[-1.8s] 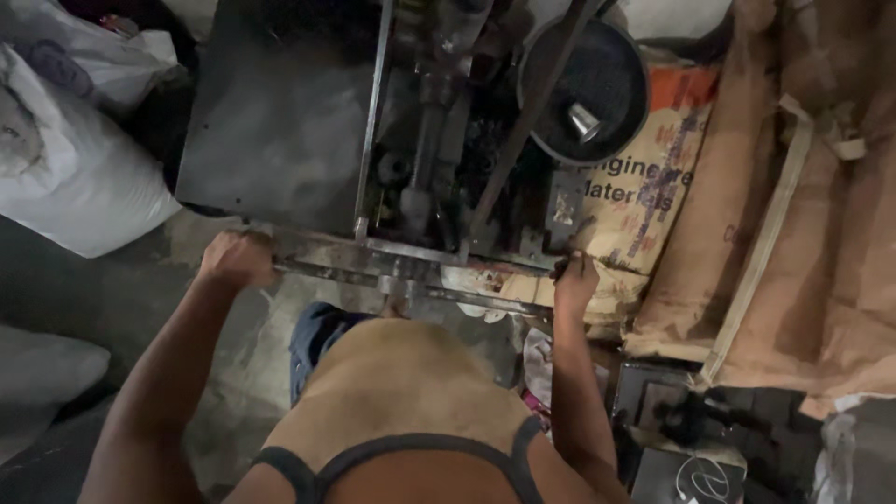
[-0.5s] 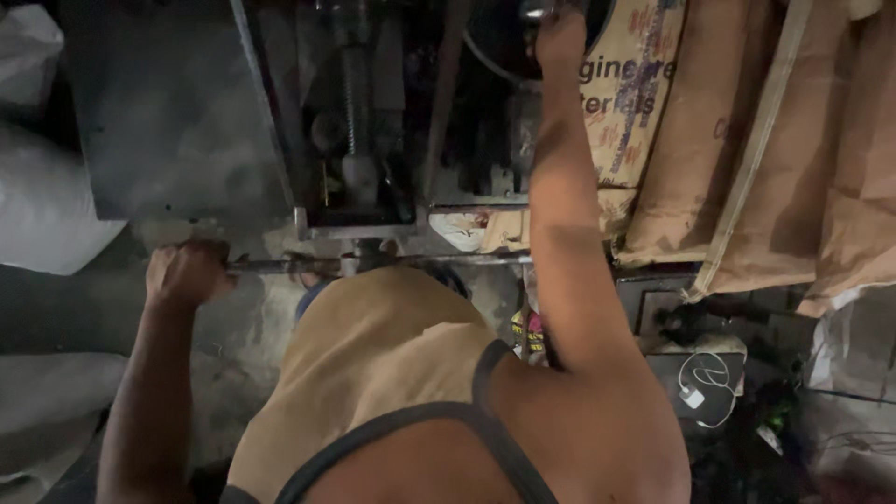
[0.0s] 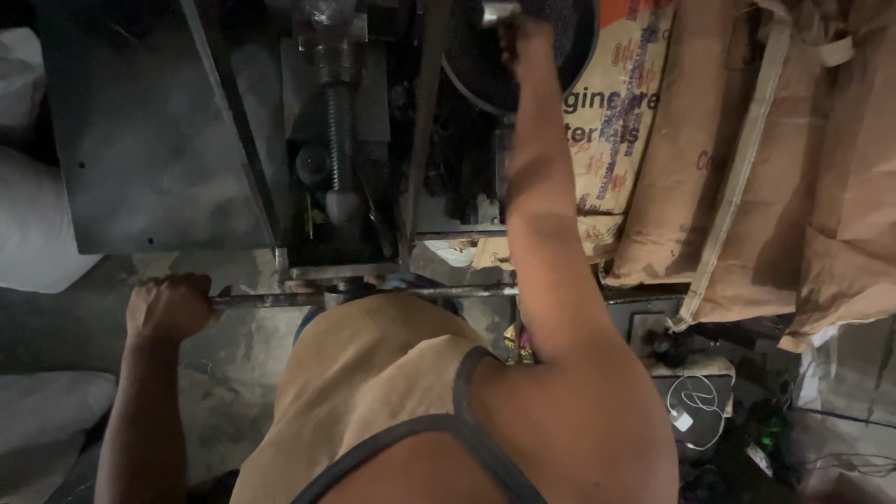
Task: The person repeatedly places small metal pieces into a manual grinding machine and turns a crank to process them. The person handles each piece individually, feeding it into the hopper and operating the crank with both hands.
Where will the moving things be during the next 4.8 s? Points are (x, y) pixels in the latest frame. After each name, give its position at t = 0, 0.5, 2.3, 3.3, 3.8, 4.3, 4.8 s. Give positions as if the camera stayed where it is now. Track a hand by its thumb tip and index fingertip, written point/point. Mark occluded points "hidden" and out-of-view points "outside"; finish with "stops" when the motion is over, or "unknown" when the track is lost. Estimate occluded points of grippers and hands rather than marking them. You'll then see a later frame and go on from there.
long steel crank bar: (350, 295) (353, 283) (351, 254) (355, 243) (354, 246) (361, 255) (359, 245)
small steel cup: (500, 14) (534, 12) hidden (519, 51) stops
control lever with black knob: hidden hidden (508, 199) (531, 122) (543, 123) stops
left hand: (220, 298)/(202, 295) (216, 293)/(205, 285) (216, 266)/(204, 247) (204, 252)/(197, 246) (213, 254)/(204, 245) (212, 261)/(212, 256) (213, 253)/(207, 244)
right hand: (516, 12)/(504, 24) (528, 31)/(532, 24) unknown

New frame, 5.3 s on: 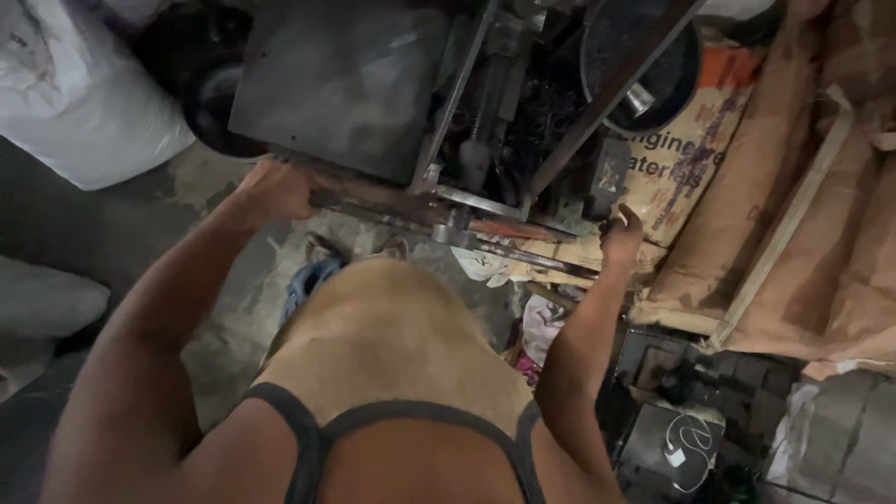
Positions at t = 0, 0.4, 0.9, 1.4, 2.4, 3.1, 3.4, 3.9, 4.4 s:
long steel crank bar: (451, 235) (451, 243) (457, 247) (396, 256) (471, 277) stops
control lever with black knob: (610, 224) (633, 239) stops
steel mold block: hidden hidden hidden hidden hidden (514, 37) (476, 49) (347, 130) (358, 134)
left hand: (311, 211)/(315, 191) (295, 219)/(287, 212) (321, 226)/(315, 217) (303, 253)/(303, 234) (390, 143)/(392, 130) (506, 42)/(498, 23) (461, 68)/(450, 14) (347, 172)/(312, 122) (354, 168)/(367, 100)
right hand: (621, 215)/(620, 203) (624, 238)/(619, 231) (650, 274)/(635, 281) (411, 260)/(392, 247) (688, 322)/(711, 312) (561, 58)/(549, 59) (576, 58)/(565, 55) (672, 91)/(666, 78) (494, 192)/(496, 181)

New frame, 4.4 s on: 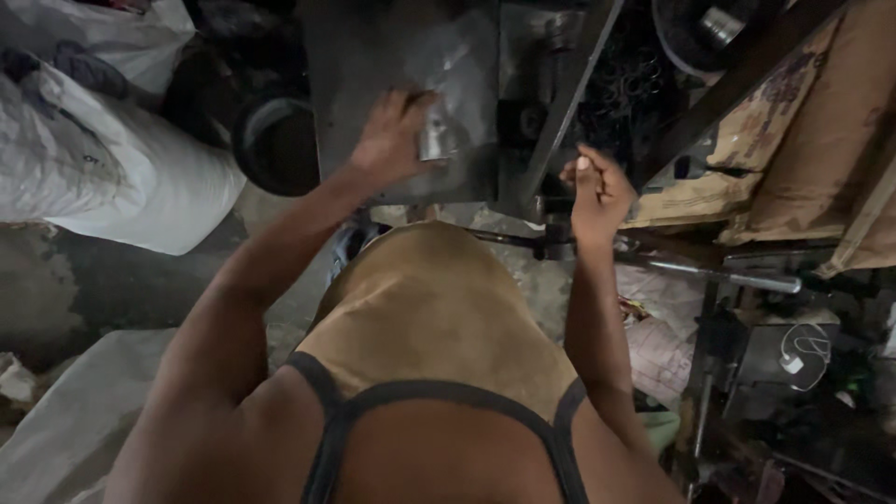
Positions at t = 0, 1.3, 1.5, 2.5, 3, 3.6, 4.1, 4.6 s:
steel mold block: (433, 133) (440, 139) (433, 146) (377, 131) (386, 134) (379, 139) (382, 130) (415, 144)
flat steel mold plate: hidden (452, 69) (452, 69) (452, 69) (454, 67) (431, 109) (411, 134) (429, 156)
left hand: (435, 167)/(434, 97) (449, 163)/(472, 128) (450, 179)/(462, 146) (382, 190)/(345, 107) (388, 183)/(358, 106) (381, 181)/(356, 107) (376, 168)/(369, 95) (411, 188)/(404, 116)
right hand: (588, 156)/(586, 145) (572, 163)/(578, 156) (574, 165)/(579, 157) (449, 117)/(451, 113) (477, 65)/(480, 22) (460, 154)/(419, 78) (401, 169)/(412, 92) (401, 175)/(440, 110)

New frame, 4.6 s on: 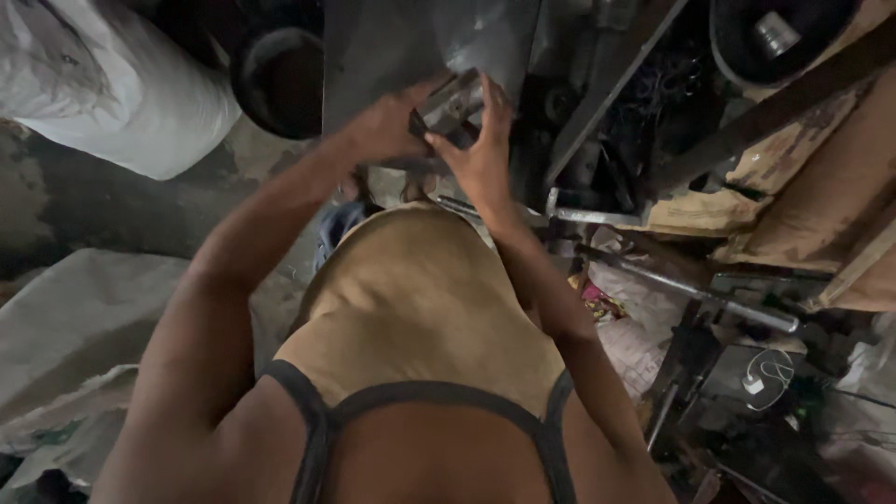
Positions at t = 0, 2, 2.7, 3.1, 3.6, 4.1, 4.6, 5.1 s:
long steel crank bar: (563, 244) (563, 244) (533, 219) (534, 203) (575, 210) (559, 174) (552, 174) (540, 187)
control lever with black knob: (769, 178) (769, 178) (769, 178) (769, 178) (769, 178) (769, 178) (769, 178) (777, 138)
right hand: (429, 137)/(483, 73) (663, 151)/(671, 143) (589, 216)/(611, 208) (562, 231)/(563, 217) (786, 222)/(776, 214) (749, 205)/(728, 188) (723, 197)/(721, 187) (764, 120)/(776, 111)

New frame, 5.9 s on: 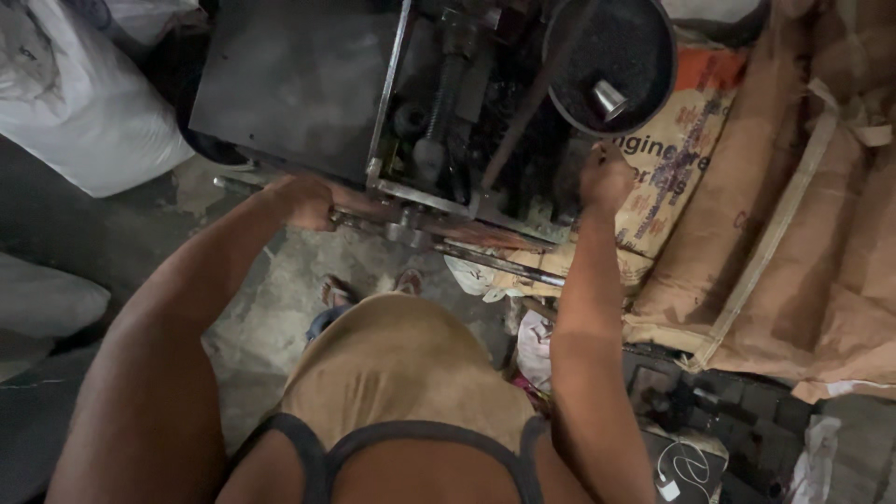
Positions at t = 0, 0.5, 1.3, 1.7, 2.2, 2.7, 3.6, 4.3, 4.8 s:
long steel crank bar: (409, 235) (413, 236) (408, 239) (412, 238) (418, 231) (411, 236) (416, 229) (433, 242) (444, 250)
control lever with black knob: (602, 158) (603, 156) (605, 155) (606, 156) (609, 155) (615, 165) (580, 217) (605, 237) (605, 237)
left hand: (330, 231)/(322, 217) (336, 230)/(325, 221) (334, 229)/(328, 219) (332, 228)/(321, 219) (343, 221)/(331, 207) (327, 227)/(322, 218) (326, 221)/(321, 210) (276, 217)/(269, 211) (299, 226)/(294, 220)
right hand: (597, 146)/(599, 145) (599, 146)/(601, 143) (601, 145)/(601, 144) (603, 144)/(604, 142) (607, 140)/(606, 143) (625, 145)/(632, 133) (594, 210)/(588, 204) (618, 215)/(611, 209) (624, 267)/(613, 277)

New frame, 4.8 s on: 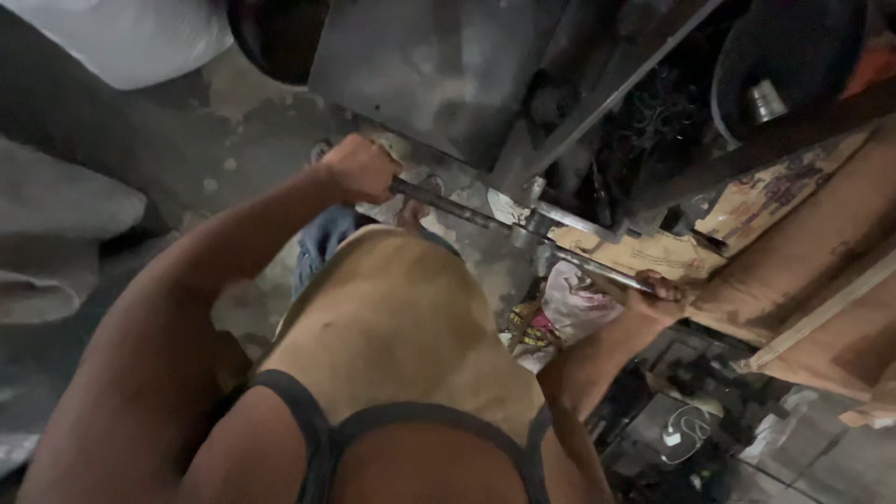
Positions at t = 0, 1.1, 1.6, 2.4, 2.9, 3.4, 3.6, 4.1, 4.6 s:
long steel crank bar: (528, 235) (522, 250) (517, 267) stops
steel mold block: hidden hidden hidden hidden (485, 35) (403, 88) (412, 89) (470, 102) (511, 52)
left hand: (385, 189)/(379, 179) (256, 167)/(257, 163) (396, 149)/(399, 135) outside (466, 63)/outside (395, 138)/(379, 68) (398, 134)/(424, 45) (473, 134)/(514, 98) (495, 94)/(552, 47)
right hand: (701, 279)/(688, 289) (544, 180)/(542, 174) (749, 365)/(770, 366) (667, 49)/(661, 41) (686, 42)/(675, 46) (780, 116)/(778, 105) (711, 156)/(720, 146) (580, 207)/(584, 201) (586, 210)/(593, 203)

